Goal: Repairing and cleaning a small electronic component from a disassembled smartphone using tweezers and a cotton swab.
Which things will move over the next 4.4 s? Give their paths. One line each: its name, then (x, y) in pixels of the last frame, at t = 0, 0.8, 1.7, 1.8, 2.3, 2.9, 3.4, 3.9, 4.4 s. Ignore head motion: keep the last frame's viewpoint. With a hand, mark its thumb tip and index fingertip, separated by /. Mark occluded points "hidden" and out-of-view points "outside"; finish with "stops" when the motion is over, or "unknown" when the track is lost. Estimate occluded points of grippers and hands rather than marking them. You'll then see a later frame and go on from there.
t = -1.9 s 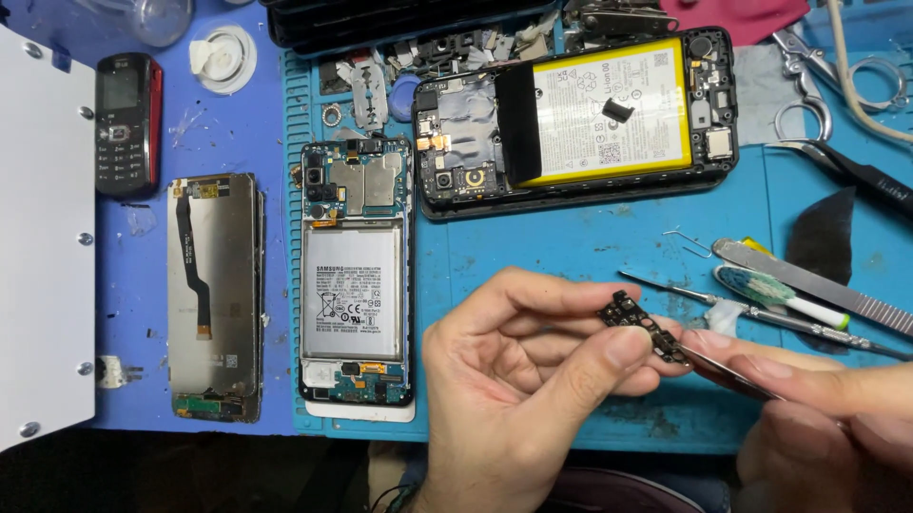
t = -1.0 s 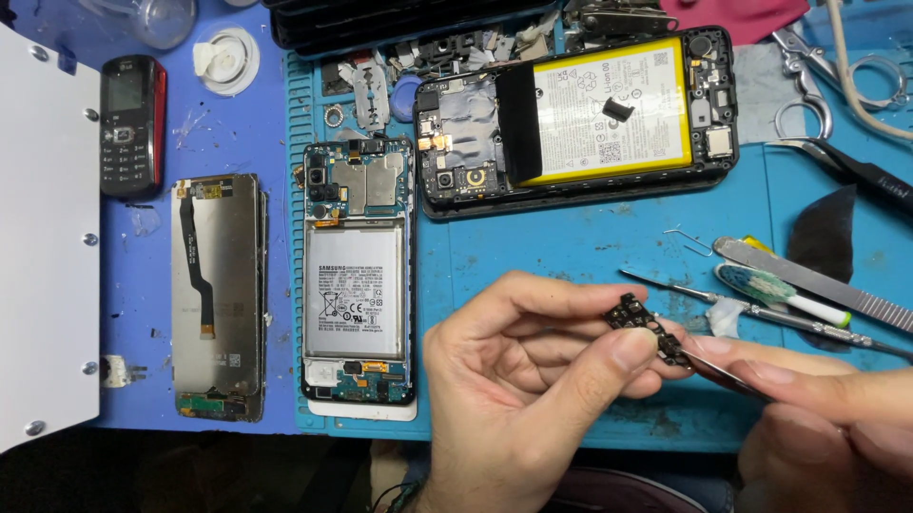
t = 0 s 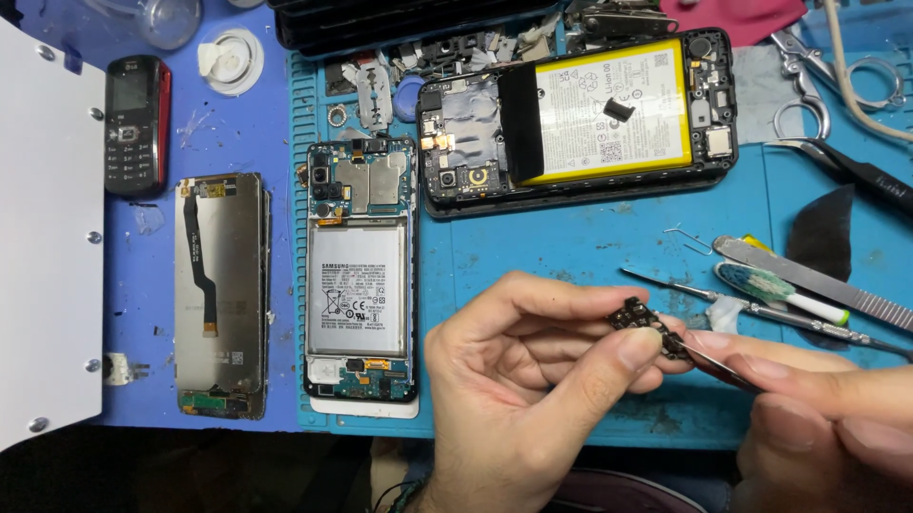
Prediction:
right hand: (757, 379)/(692, 353) (749, 367)/(675, 337) (756, 404)/(726, 357) (753, 377)/(681, 341) (756, 377)/(693, 339) (781, 404)/(783, 371) (803, 406)/(761, 367) (815, 412)/(747, 367) (775, 408)/(753, 360)

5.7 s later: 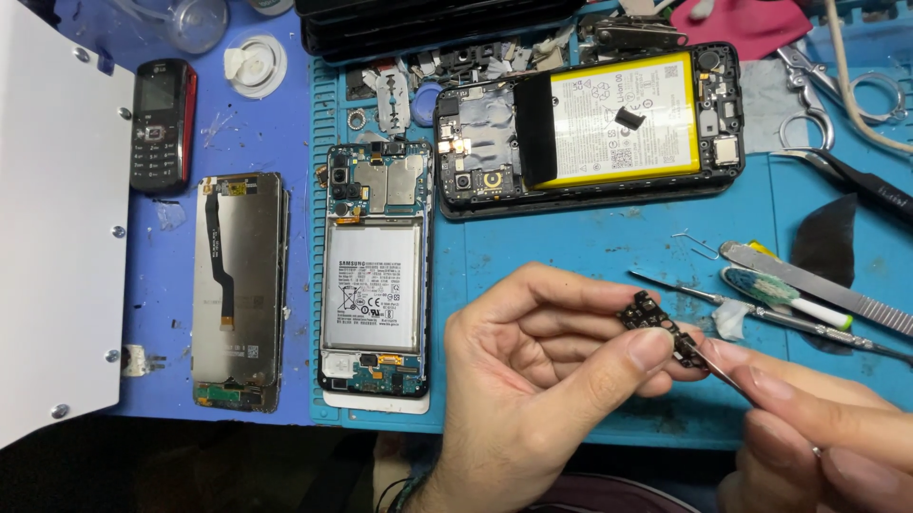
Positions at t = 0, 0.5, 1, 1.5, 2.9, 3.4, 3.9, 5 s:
right hand: (759, 390)/(682, 350) (797, 424)/(744, 366) (759, 386)/(677, 344) (771, 411)/(718, 358) (782, 431)/(839, 418) (784, 431)/(862, 418) (781, 384)/(705, 351) (780, 376)/(698, 347)

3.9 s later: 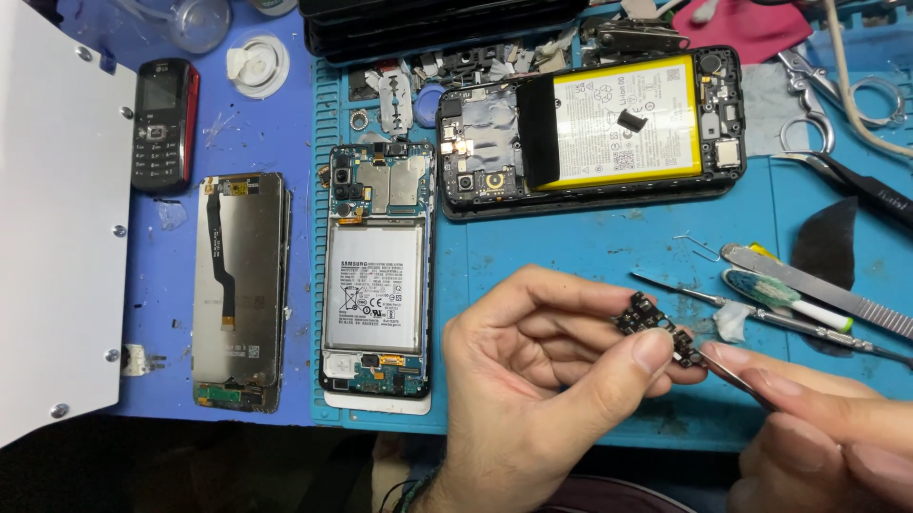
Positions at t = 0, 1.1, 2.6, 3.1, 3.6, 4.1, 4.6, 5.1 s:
right hand: (780, 386)/(705, 353) (780, 379)/(698, 349) (823, 404)/(719, 354) (796, 383)/(701, 348) (778, 379)/(691, 351) (780, 387)/(698, 358) stops

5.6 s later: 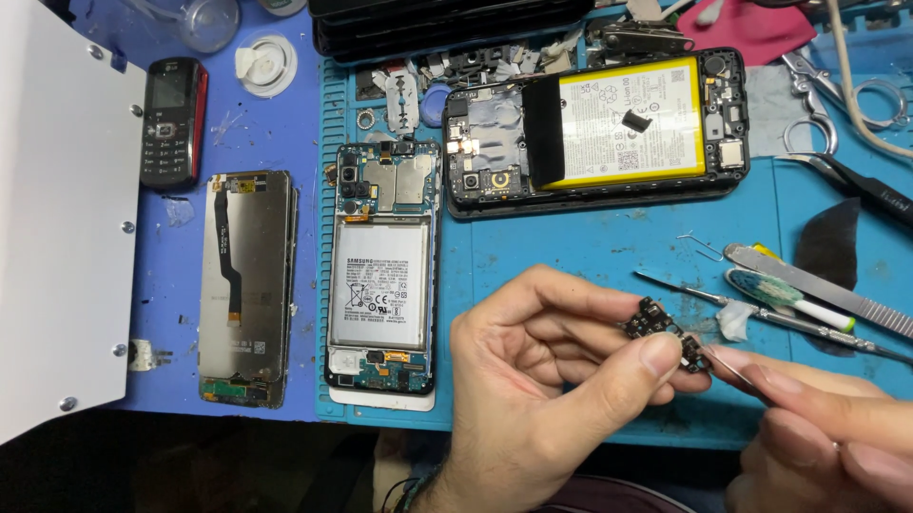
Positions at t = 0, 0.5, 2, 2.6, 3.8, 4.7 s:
right hand: (810, 395)/(707, 347) (781, 379)/(691, 352) (782, 386)/(699, 352) (779, 389)/(702, 356) (856, 429)/(777, 380) (808, 402)/(716, 350)

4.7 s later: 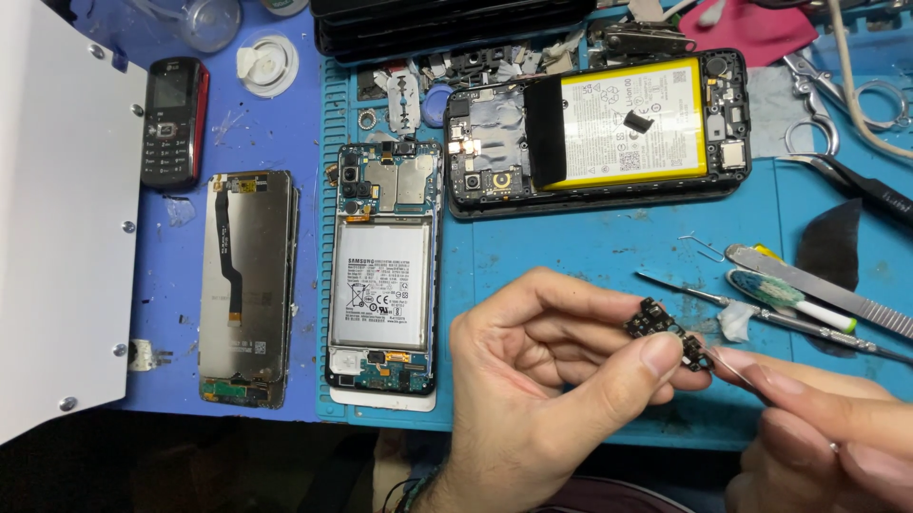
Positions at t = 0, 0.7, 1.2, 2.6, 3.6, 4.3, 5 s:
left hand: (658, 362)/(635, 320) (660, 363)/(639, 317) (661, 365)/(635, 319) (661, 369)/(635, 322) (655, 355)/(638, 314) (654, 353)/(640, 298) (661, 355)/(654, 296)
right hand: (808, 403)/(716, 351) (842, 418)/(756, 372) (842, 427)/(779, 381) (842, 423)/(759, 371) (821, 391)/(713, 349) (811, 407)/(708, 362) (796, 397)/(706, 359)

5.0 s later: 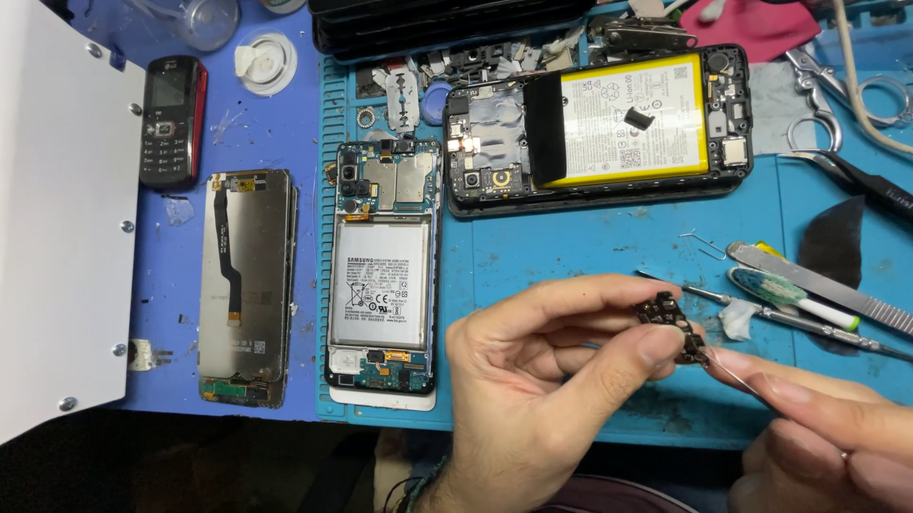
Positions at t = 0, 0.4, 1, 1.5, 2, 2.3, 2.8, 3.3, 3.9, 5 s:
left hand: (661, 354)/(653, 295) (661, 358)/(649, 298) (660, 361)/(643, 310) (658, 362)/(640, 310) (658, 366)/(636, 312) (659, 365)/(637, 311) (655, 363)/(639, 312) stops
right hand: (796, 396)/(706, 358) (838, 414)/(714, 356) (837, 426)/(738, 359) (839, 432)/(734, 358) (849, 429)/(738, 359) (844, 437)/(752, 365) (831, 427)/(718, 358) (833, 419)/(724, 355) (839, 428)/(726, 358) (827, 418)/(716, 354)

